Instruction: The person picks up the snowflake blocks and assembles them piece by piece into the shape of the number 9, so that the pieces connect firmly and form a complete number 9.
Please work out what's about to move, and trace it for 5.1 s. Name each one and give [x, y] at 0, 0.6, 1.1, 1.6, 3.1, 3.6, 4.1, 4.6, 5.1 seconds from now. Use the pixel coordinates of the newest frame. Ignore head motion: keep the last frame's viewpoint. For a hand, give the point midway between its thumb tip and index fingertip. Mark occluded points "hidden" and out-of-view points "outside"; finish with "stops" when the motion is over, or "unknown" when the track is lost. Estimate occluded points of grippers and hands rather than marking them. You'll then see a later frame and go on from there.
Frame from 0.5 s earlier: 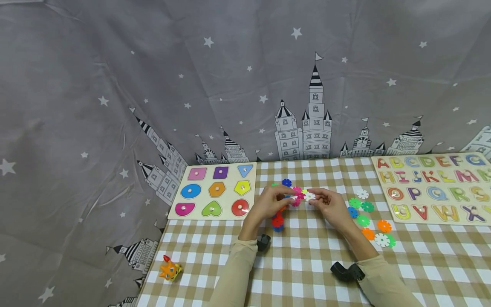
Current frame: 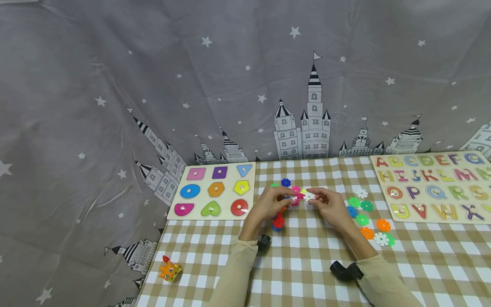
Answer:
white snowflake block: [309, 196] [308, 196] [302, 192] [293, 188] [293, 192] stops
pink snowflake block: [295, 202] [295, 202] [295, 202] [293, 200] [303, 194] [304, 195] [301, 194] stops
left hand: [287, 198] [287, 198] [283, 197] [277, 193] [279, 197] [280, 197] stops
right hand: [298, 195] [297, 195] [296, 194] [287, 198] [293, 195] stops

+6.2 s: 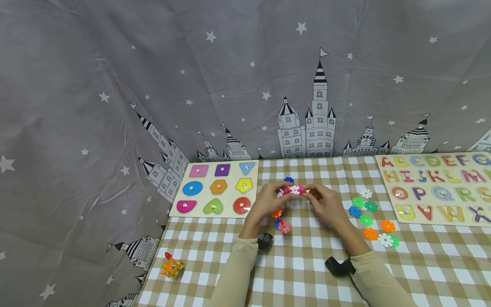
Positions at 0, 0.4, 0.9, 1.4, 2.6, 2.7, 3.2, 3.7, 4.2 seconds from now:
white snowflake block: [295, 189] [285, 185] [287, 188] [288, 190] [290, 193] [291, 193] [290, 192] [292, 192] [286, 189]
yellow snowflake block: hidden [309, 191] [309, 195] [308, 201] [307, 191] [307, 192] [307, 191] [309, 191] [303, 188]

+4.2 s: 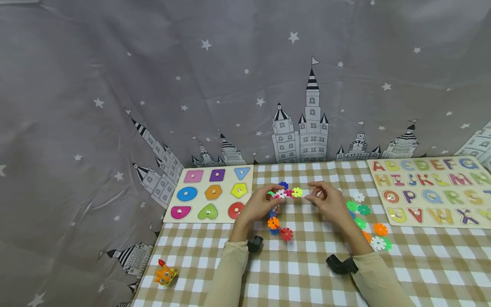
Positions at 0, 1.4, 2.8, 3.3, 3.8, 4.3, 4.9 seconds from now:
purple snowflake block: hidden [318, 199] [306, 192] stops
right hand: [297, 191] [305, 199] [295, 192] stops

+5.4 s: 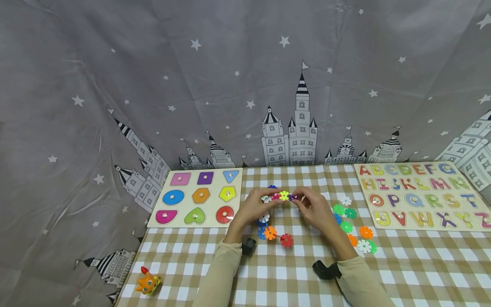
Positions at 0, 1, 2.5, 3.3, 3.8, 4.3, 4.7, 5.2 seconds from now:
multicolored snowflake block chain: [264, 218] [265, 218] [260, 218] [254, 221] [255, 222] [257, 223] stops
yellow snowflake block: [284, 195] [285, 197] [274, 192] [266, 197] [267, 197] [269, 196] [270, 198] [272, 199]
purple snowflake block: [292, 196] [294, 198] [282, 193] [274, 198] [276, 198] [278, 197] stops
pink snowflake block: hidden hidden [282, 198] [283, 197] [289, 203] stops
left hand: [274, 195] [275, 197] [266, 193] [260, 197] [261, 197] [265, 197] stops
right hand: [283, 198] [282, 199] [283, 198] [272, 197] [279, 203] stops

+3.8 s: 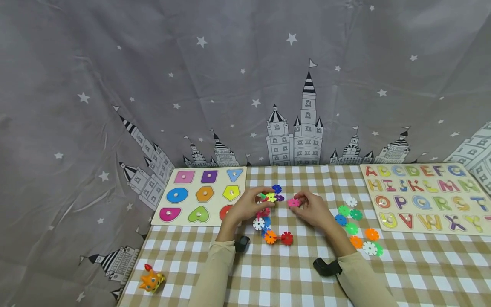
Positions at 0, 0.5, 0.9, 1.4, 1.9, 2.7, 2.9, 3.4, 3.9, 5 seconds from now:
yellow snowflake block: [271, 197] [273, 196] [275, 197] [277, 199] stops
left hand: [265, 197] [269, 197] [269, 197] [271, 198] [272, 199] [271, 200] [272, 200] [273, 199] stops

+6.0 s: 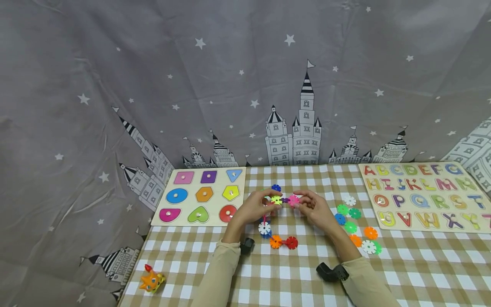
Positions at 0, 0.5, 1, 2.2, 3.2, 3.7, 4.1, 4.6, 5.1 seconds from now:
yellow snowflake block: [276, 200] [277, 200] [277, 199] [274, 202] [258, 201] [256, 203] [256, 203] [257, 203] [261, 205]
purple snowflake block: [285, 200] [285, 201] [285, 200] [282, 202] [264, 199] [261, 200] [262, 201] [262, 201] [267, 202]
pink snowflake block: [293, 200] [293, 201] [293, 201] [290, 202] [271, 195] [267, 196] [268, 198] [269, 198] [274, 199]
dark blue snowflake block: [276, 188] [276, 188] [276, 188] [276, 188] [276, 188] [276, 188] [276, 188] [279, 191] [289, 200]
left hand: [273, 201] [273, 201] [274, 201] [275, 202] [264, 196] [261, 196] [261, 198] [262, 199] [265, 200]
right hand: [284, 199] [283, 200] [284, 199] [282, 199] [282, 199] [273, 189] [267, 188] [268, 192] [280, 201]

